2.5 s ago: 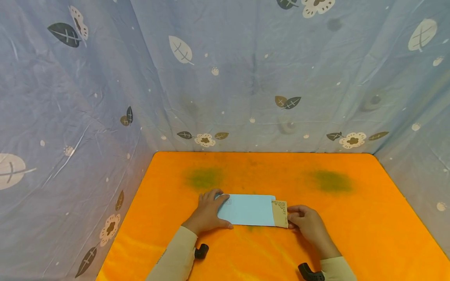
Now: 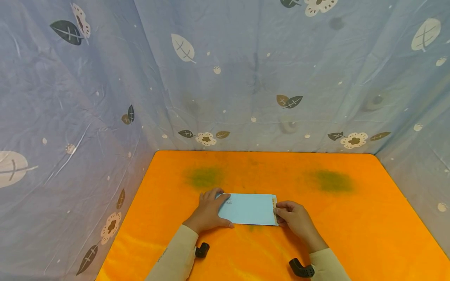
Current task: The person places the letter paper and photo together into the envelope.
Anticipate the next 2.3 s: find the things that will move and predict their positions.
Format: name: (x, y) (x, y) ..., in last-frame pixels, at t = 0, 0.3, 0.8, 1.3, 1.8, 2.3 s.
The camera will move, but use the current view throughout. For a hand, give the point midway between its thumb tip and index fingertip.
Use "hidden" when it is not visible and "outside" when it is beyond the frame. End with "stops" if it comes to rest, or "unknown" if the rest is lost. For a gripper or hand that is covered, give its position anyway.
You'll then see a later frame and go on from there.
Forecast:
right hand: (277, 209) (276, 209) (273, 208) (276, 207) (289, 195) (285, 193)

